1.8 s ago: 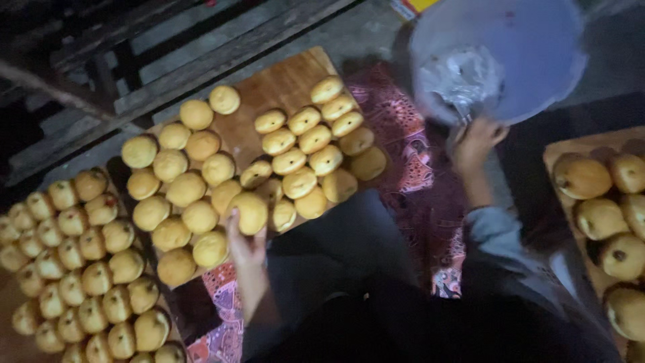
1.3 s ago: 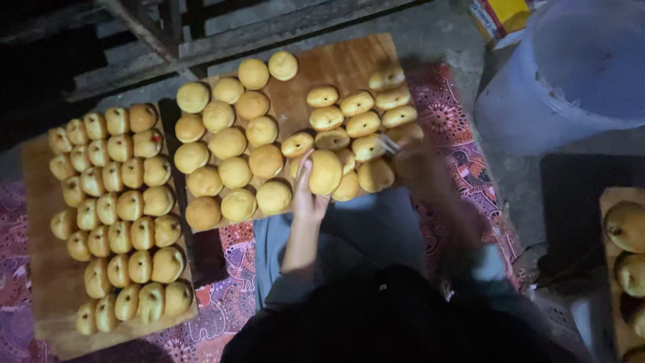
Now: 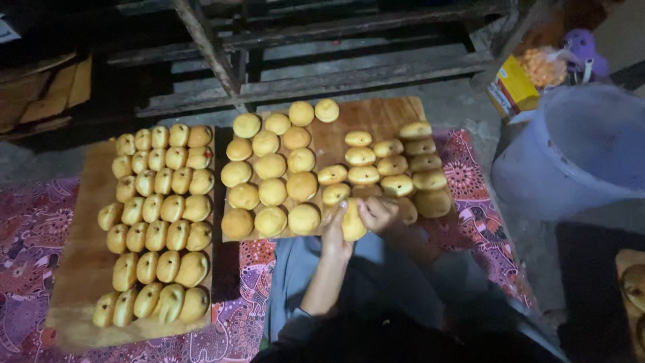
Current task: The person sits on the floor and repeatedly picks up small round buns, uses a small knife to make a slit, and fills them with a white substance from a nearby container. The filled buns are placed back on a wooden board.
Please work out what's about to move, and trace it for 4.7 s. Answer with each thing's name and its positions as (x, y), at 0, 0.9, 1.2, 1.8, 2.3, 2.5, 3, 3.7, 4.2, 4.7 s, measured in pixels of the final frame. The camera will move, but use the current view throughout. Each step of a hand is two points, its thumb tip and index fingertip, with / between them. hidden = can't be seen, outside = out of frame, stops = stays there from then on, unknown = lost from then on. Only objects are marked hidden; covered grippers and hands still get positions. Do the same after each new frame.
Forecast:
small knife: hidden hidden (406, 174) (453, 191) (409, 182) (383, 165) hidden hidden hidden (457, 175)
round golden bun: (353, 220) (342, 198) (331, 158) (334, 154) stops
round golden bun: (326, 110) (326, 110) (326, 110) (332, 101) (338, 120) (338, 154) (348, 205) (354, 212) (360, 203) (353, 146)
left hand: (343, 206)/(345, 200) (354, 208)/(339, 184) (332, 172)/(335, 148) (335, 104)/(321, 95) (340, 122)/(330, 107) (326, 151)/(326, 143) (349, 195)/(351, 186) (345, 198)/(345, 194) (351, 191)/(352, 188) (353, 169)/(355, 137)
right hand: (359, 205)/(364, 210) (360, 199)/(357, 185) (425, 160)/(427, 168) (473, 179)/(467, 186) (426, 173)/(430, 171) (393, 173)/(395, 167) (368, 194)/(371, 201) (362, 197)/(363, 196) (370, 186)/(377, 195) (482, 166)/(487, 172)

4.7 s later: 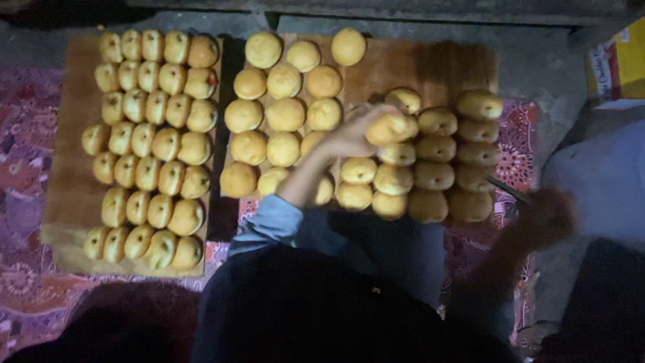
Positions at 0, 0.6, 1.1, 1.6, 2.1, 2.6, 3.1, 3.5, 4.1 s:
small knife: (509, 190) (540, 243) (483, 212) (380, 196) (324, 234) (318, 234) hidden hidden hidden
round golden bun: (390, 128) (370, 99) (377, 93) stops
round golden bun: (348, 46) (348, 46) (374, 54) (325, 201) (288, 234) (282, 224) (317, 236) (355, 242) (377, 227)
left hand: (382, 151)/(395, 112) (357, 105)/(378, 90) (379, 72)/(361, 37) (314, 199)/(314, 179) (277, 226)/(283, 206) (264, 211)/(278, 193) (322, 224)/(324, 202) (349, 216)/(356, 207) (367, 212)/(369, 204)
right hand: (547, 190)/(549, 196) (569, 244)/(554, 251) (507, 203)/(502, 209) (402, 204)/(400, 203) (334, 238)/(334, 232) (324, 239)/(332, 235) (344, 229)/(350, 236) (368, 227)/(368, 224) (384, 207)/(389, 206)

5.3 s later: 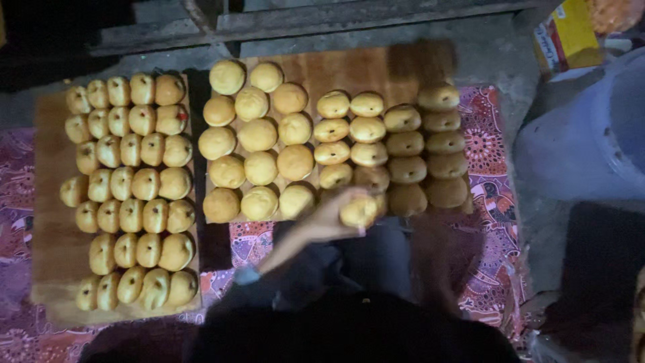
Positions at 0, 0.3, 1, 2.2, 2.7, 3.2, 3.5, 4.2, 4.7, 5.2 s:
small knife: hidden hidden (420, 237) (379, 260) (348, 255) hidden hidden hidden hidden hidden
round golden bun: (359, 210) (406, 85) (419, 107) stops
round golden bun: (297, 201) (297, 201) (297, 201) (323, 205) (311, 247) (318, 266) (324, 273) (331, 250) (328, 206) (322, 209)
round golden bun: (295, 161) (295, 161) (295, 161) (295, 161) (295, 161) (295, 161) (295, 161) (295, 161) (295, 161) (322, 169)
left hand: (363, 226)/(368, 188) (395, 105)/(411, 80) (249, 115)/(242, 105) (314, 197)/(298, 189) (298, 234)/(308, 221) (325, 252)/(327, 239) (329, 247)/(334, 240) (343, 257)/(337, 228) (325, 216)/(342, 198) (327, 169)/(315, 150)
right hand: (418, 225)/(414, 224) (509, 238)/(499, 244) (440, 228)/(439, 231) (395, 255)/(395, 263) (357, 262)/(360, 255) (337, 263)/(342, 268) (337, 254)/(346, 261) (346, 231)/(351, 232) (474, 259)/(468, 268) (455, 266)/(449, 271)

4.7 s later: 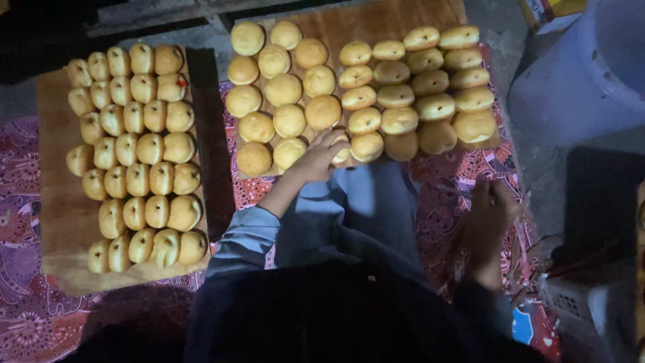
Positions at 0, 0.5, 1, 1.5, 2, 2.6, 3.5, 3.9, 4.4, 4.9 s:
small knife: hidden hidden (367, 196) (372, 191) (347, 205) (361, 207) hidden hidden (384, 203) (381, 205)
round golden bun: (322, 112) (326, 114) (315, 167) (329, 186) (324, 203) (340, 209) (360, 203) (353, 211) (341, 194) (336, 118)
left hand: (332, 165)/(347, 144) (331, 118)/(317, 100) (290, 160)/(321, 149) (301, 180)/(322, 166) (329, 196)/(325, 175) (334, 190)/(337, 178) (354, 191)/(356, 180) (346, 200)/(349, 193) (353, 212)/(344, 166) (331, 123)/(346, 106)
right hand: (483, 179)/(477, 189) (463, 195)/(457, 203) (388, 189)/(385, 194) (380, 199)/(384, 194) (350, 202)/(358, 203) (367, 187)/(368, 189) (381, 182)/(382, 188) (361, 194)/(366, 201) (402, 189)/(400, 193) (385, 231)/(386, 235)

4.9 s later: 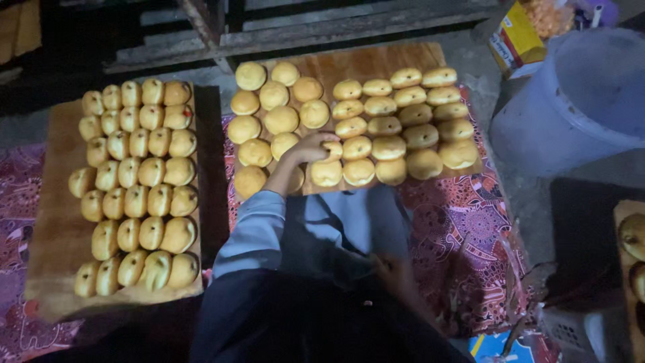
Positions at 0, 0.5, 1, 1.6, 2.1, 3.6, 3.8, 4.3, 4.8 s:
small knife: (371, 231) (369, 234) (368, 237) (328, 207) (340, 226) hidden hidden hidden hidden
round golden bun: (314, 114) (314, 114) (316, 115) (296, 204) (321, 225) (332, 238) (330, 250) (331, 241) (333, 238)
left hand: (324, 154)/(339, 140) (325, 127)/(327, 125) (319, 121)/(307, 111) (277, 198)/(284, 182) (321, 216)/(323, 204) (328, 227)/(331, 219) (322, 226)/(331, 219) (319, 228)/(324, 223) (328, 226)/(329, 218)
right hand: (376, 259)/(377, 263) (376, 243)/(378, 243) (381, 224)/(382, 225) (335, 205)/(346, 206) (343, 214)/(349, 221) (349, 222)/(353, 232) (341, 228)/(342, 237) (341, 223)/(347, 235) (345, 213)/(349, 222)

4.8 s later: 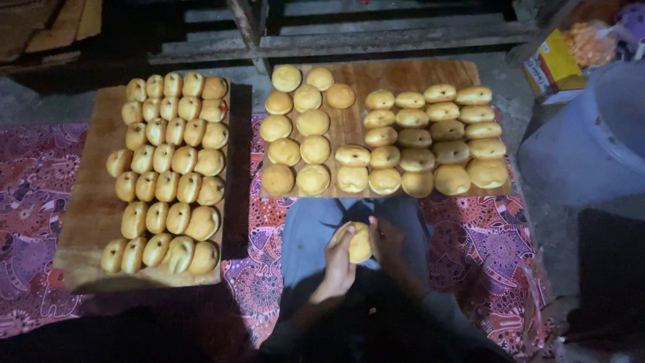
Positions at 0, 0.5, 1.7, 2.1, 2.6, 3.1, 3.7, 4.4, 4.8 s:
small knife: hidden (411, 210) hidden hidden (377, 221) hidden hidden hidden hidden
round golden bun: (356, 242) (346, 163) (352, 136) stops
round darker golden bun: (341, 96) (341, 96) (362, 89) (360, 144) (337, 209) (357, 233) (361, 230) (357, 239) (356, 227)
left hand: (352, 230)/(353, 222) (354, 179)/(348, 153) (368, 94)/(352, 80) (354, 144)/(348, 124) (318, 194)/(323, 186) (356, 216)/(355, 205) (348, 211)/(354, 208) (350, 217)/(355, 214) (345, 211)/(350, 206)
right hand: (370, 219)/(372, 228) (428, 207)/(424, 208) (399, 234)/(399, 235) (415, 212)/(414, 208) (389, 226)/(388, 222) (375, 236)/(383, 243) (374, 217)/(381, 231) (367, 225)/(373, 237) (367, 215)/(374, 228)

